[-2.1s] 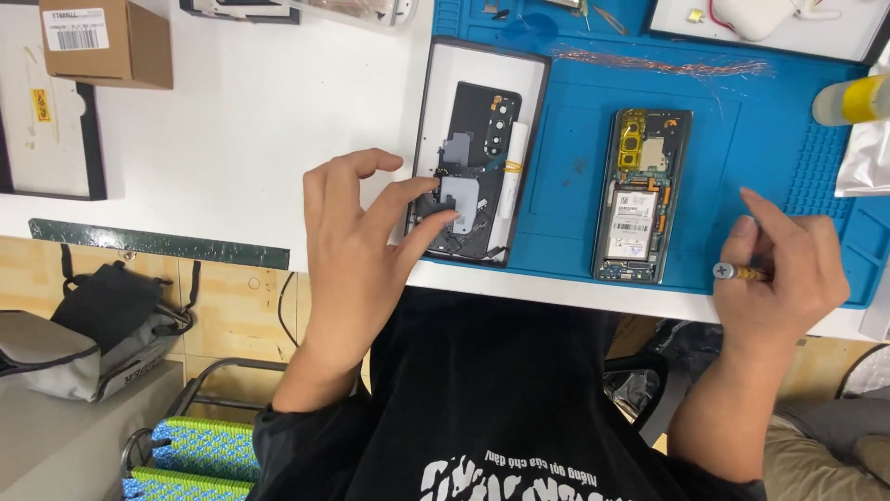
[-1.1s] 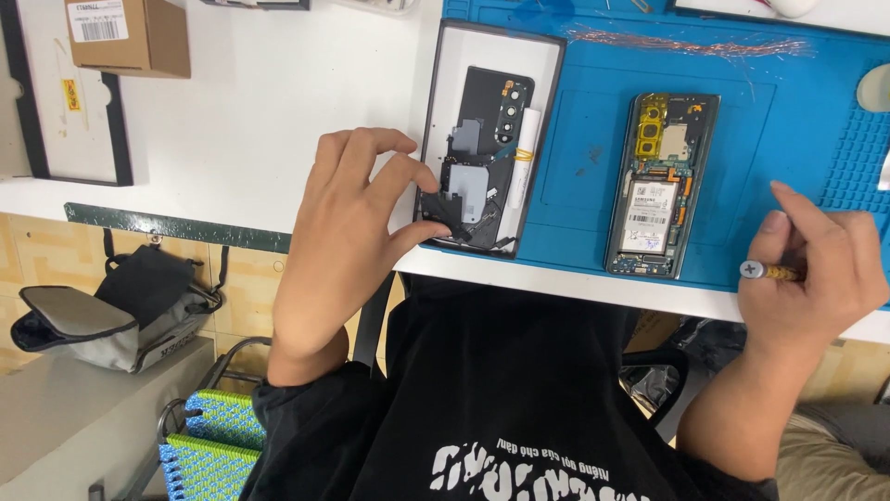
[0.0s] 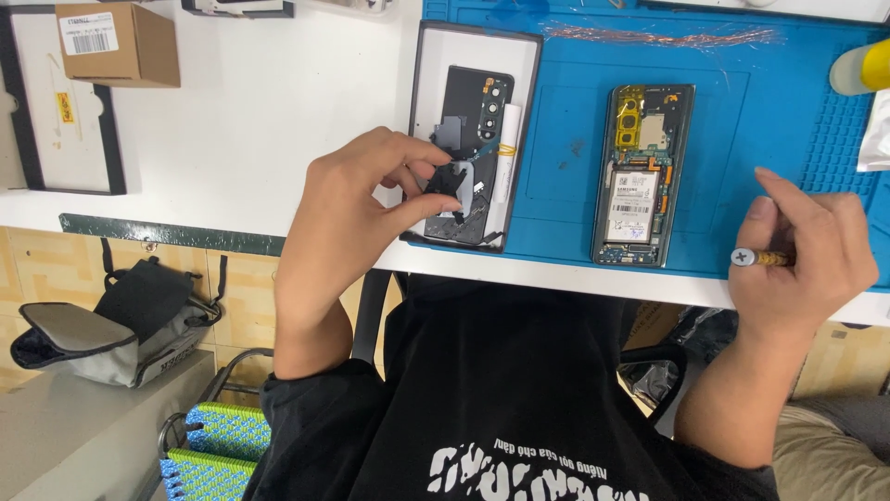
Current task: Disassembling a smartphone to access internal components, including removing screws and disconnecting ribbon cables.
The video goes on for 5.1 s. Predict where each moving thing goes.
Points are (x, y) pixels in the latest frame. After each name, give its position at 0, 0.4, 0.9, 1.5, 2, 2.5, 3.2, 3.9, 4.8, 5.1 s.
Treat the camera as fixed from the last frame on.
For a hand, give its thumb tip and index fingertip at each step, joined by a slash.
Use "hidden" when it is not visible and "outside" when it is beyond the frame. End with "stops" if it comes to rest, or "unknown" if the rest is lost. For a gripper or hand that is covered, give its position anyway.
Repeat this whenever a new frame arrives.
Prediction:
yellow precision screwdriver with silver cap: (762, 257) (762, 258) (676, 285) (563, 219) (554, 236) (576, 244) (609, 262) (534, 246) (886, 271) outside
black plastic speaker module: (448, 182) (443, 188) (470, 210) (480, 212) (484, 220) (506, 221) (537, 231) (465, 207) (504, 220) (504, 220)
shallow black and white parts tray: (473, 138) (473, 138) (473, 138) (473, 138) (473, 138) (473, 138) (473, 138) (473, 138) (496, 150) (510, 156)
left hand: (457, 203)/(446, 166) (431, 205)/(450, 150) (457, 233)/(458, 237) (432, 227)/(395, 185) (469, 219)/(460, 208) (436, 197)/(438, 197) (433, 224)/(419, 226) (498, 499)/(505, 492) (480, 254)/(431, 182) (493, 264)/(443, 176)
right hand: (766, 194)/(758, 175) (766, 193)/(761, 176) (627, 247)/(594, 224) (501, 218)/(501, 215) (496, 226)/(495, 222) (521, 234)/(519, 231) (561, 246)/(559, 235) (527, 248)/(528, 189) (861, 253)/(840, 247) outside/(836, 215)

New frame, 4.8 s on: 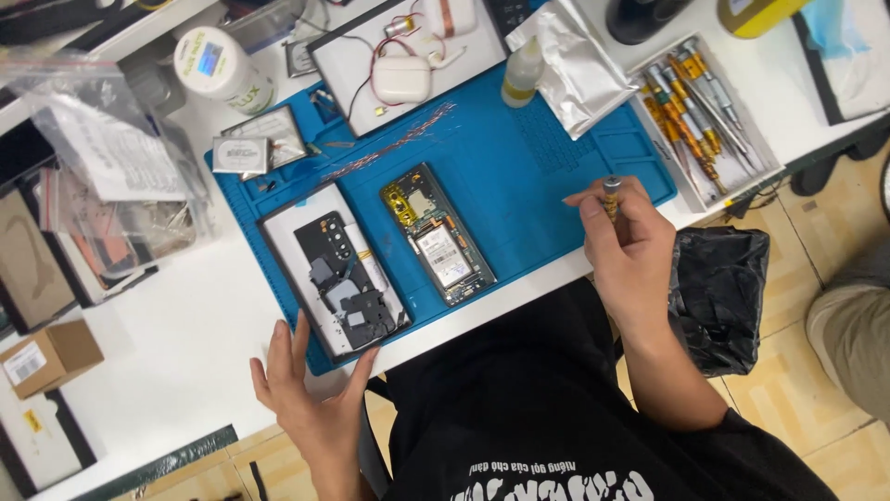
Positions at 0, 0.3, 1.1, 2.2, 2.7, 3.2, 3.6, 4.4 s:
yellow precision screwdriver with silver cap: (610, 202) (573, 200) (563, 194) hidden (752, 310) (829, 298) (740, 320) (551, 199)
shallow black and white parts tray: (335, 273) (356, 269) stops
translucent blue film scrap: (306, 182) (306, 182) (314, 178) hidden (711, 303) hidden hidden hidden
left hand: (369, 352)/(280, 330) (379, 355)/(289, 320) (315, 203)/(312, 190) unknown
right hand: (587, 200)/(575, 204) (577, 190)/(539, 192) (557, 184)/(529, 191) (460, 272)/(446, 230) (719, 300)/(724, 297) (791, 287)/(779, 296) (753, 276)/(729, 276) (542, 180)/(529, 175)

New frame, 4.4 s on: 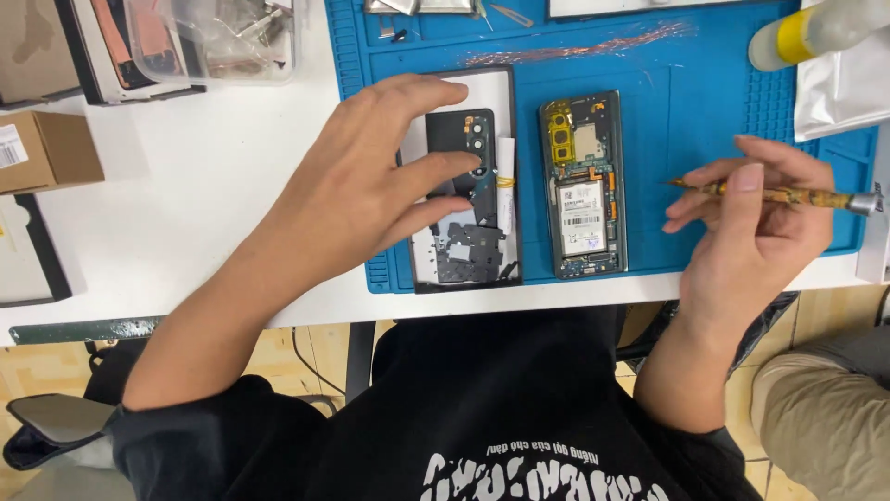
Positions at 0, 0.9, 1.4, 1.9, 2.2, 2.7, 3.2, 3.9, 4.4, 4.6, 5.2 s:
yellow precision screwdriver with silver cap: (779, 195) (787, 195) (783, 199) (783, 198) (780, 201) (761, 199) (787, 198) (709, 335) (859, 319) (648, 195) (488, 177)
black cover plate with grey pads: (448, 206) (455, 195) (454, 194) (445, 191) (444, 186) (444, 168) (437, 166) (437, 167) (433, 171) (438, 170) (441, 165)
left hand: (468, 185)/(463, 155) (467, 202)/(453, 179) (464, 199)/(447, 175) (454, 199)/(454, 178) (450, 192)/(451, 174) (444, 170)/(443, 157) (446, 159)/(444, 144) (440, 159)/(435, 144) (428, 162)/(426, 152) (429, 164)/(418, 154) (406, 154)/(416, 155)
right hand: (791, 167)/(758, 152) (768, 166)/(751, 155) (762, 168)/(747, 158) (763, 170)/(748, 159) (762, 170)/(749, 160) (755, 166)/(744, 159) (766, 170)/(751, 160) (674, 280)/(665, 326) (813, 226)/(756, 195) (600, 172)/(590, 138) (497, 182)/(489, 159)

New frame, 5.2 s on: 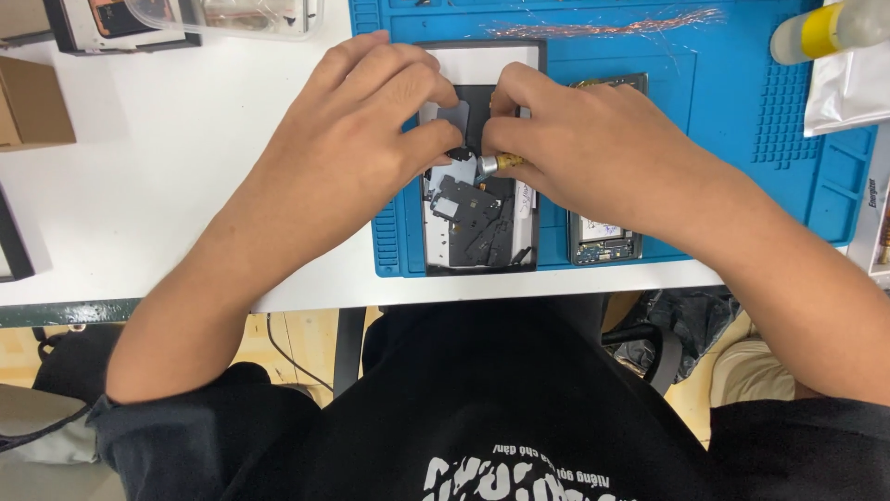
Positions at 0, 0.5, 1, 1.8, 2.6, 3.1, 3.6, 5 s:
yellow precision screwdriver with silver cap: (503, 163) (493, 177) (685, 133) (573, 254) (661, 273) (599, 252) (586, 254) (749, 261)
opened smartphone with exposed battery: (606, 174) (606, 174) (606, 174) (606, 174) (606, 174) (593, 168) (593, 167) (704, 177)
blue ribbon cable with orange connectors: hidden hidden (540, 122) (514, 183) (497, 154) stops
black cover plate with grey pads: (453, 149) (452, 149) (457, 140) (453, 144) (448, 146) (445, 145) (446, 144) (455, 128)
left hand: (425, 134)/(437, 136) (443, 141)/(439, 132) (444, 146)/(451, 124) (445, 164)/(445, 123) (442, 151)/(444, 124) (444, 149)/(445, 124) (442, 145)/(443, 119) (453, 153)/(455, 109)
right hand: (512, 169)/(505, 145) (550, 106)/(546, 143) (595, 150)/(593, 143) (531, 238)/(517, 233) (619, 234)/(638, 250) (559, 228)/(618, 177) (548, 219)/(610, 167) (778, 230)/(671, 177)

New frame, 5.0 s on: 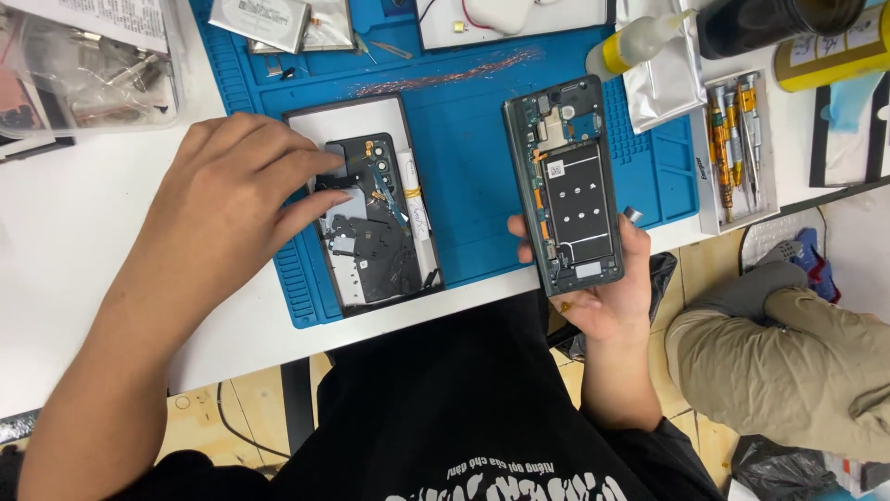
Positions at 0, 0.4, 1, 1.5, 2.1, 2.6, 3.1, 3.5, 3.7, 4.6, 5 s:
yellow precision screwdriver with silver cap: (612, 246) (603, 247) (602, 248) (610, 241) (615, 236) (611, 234) (602, 293) (653, 297) (648, 279) (644, 306) (649, 293)
opened smartphone with exposed battery: (563, 185) (545, 194) (546, 203) (549, 198) (532, 189) (526, 190) (535, 183) (508, 195) (518, 199) (527, 224) (533, 207)
left hand: (340, 205)/(333, 167) (340, 203)/(333, 169) (341, 201)/(331, 171) (343, 195)/(335, 170) (341, 181)/(329, 171) (349, 186)/(339, 166) (552, 281)/(522, 204) (509, 254)/(501, 212) (522, 264)/(514, 218) (536, 238)/(521, 214) (559, 255)/(517, 192)
right hand: (621, 217)/(541, 189) (602, 227)/(525, 199) (604, 231)/(530, 207) (609, 230)/(533, 205) (590, 220)/(543, 188) (578, 223)/(543, 191) (521, 263)/(592, 194) (577, 279)/(598, 208) (578, 267)/(566, 233) (558, 293)/(565, 254) (569, 285)/(567, 243)

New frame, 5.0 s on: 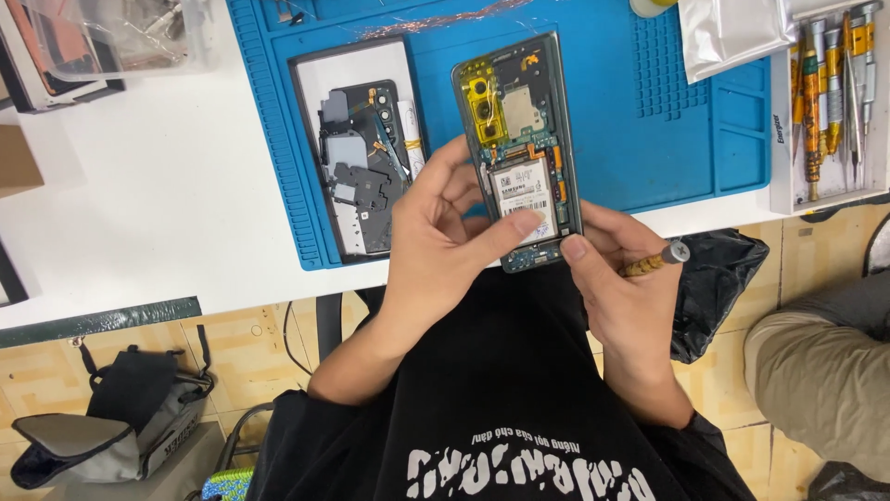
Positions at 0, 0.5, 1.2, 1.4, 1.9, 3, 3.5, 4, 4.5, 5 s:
yellow precision screwdriver with silver cap: (654, 263) (595, 265) (563, 211) (546, 207) (481, 211) (385, 125) (384, 118) (375, 92) (388, 75) (406, 153)
opened smartphone with exposed battery: (517, 153) (520, 149) (512, 122) (507, 117) stops
black plastic speaker module: (359, 186) (359, 186) (359, 186) (364, 191) (376, 202) (381, 226) (385, 226) hidden hidden hidden
blue ribbon cable with orange connectors: (385, 136) (385, 136) (385, 136) (385, 136) (385, 136) (351, 112) (355, 111) (348, 103) (334, 129) hidden
black cover plate with grey pads: (341, 134) (341, 134) (341, 134) (341, 134) (341, 134) (355, 171) (361, 168) (356, 159) (351, 160) (351, 134)
left hand: (527, 205)/(495, 134) (520, 207)/(484, 135) (341, 209)/(316, 182) (355, 204)/(330, 170) (353, 213)/(358, 171) (350, 234)/(360, 222) (349, 234)/(360, 225) (343, 223)/(369, 216) (351, 222)/(370, 212) (359, 203)/(351, 183)
right hand: (561, 246)/(569, 201) (527, 241)/(580, 161) (511, 193)/(571, 128) (499, 183)/(547, 130) (447, 182)/(437, 154) (375, 150)/(379, 122) (383, 152)/(392, 140) (377, 137)/(383, 131) (363, 114)/(367, 107) (393, 163)/(397, 142)

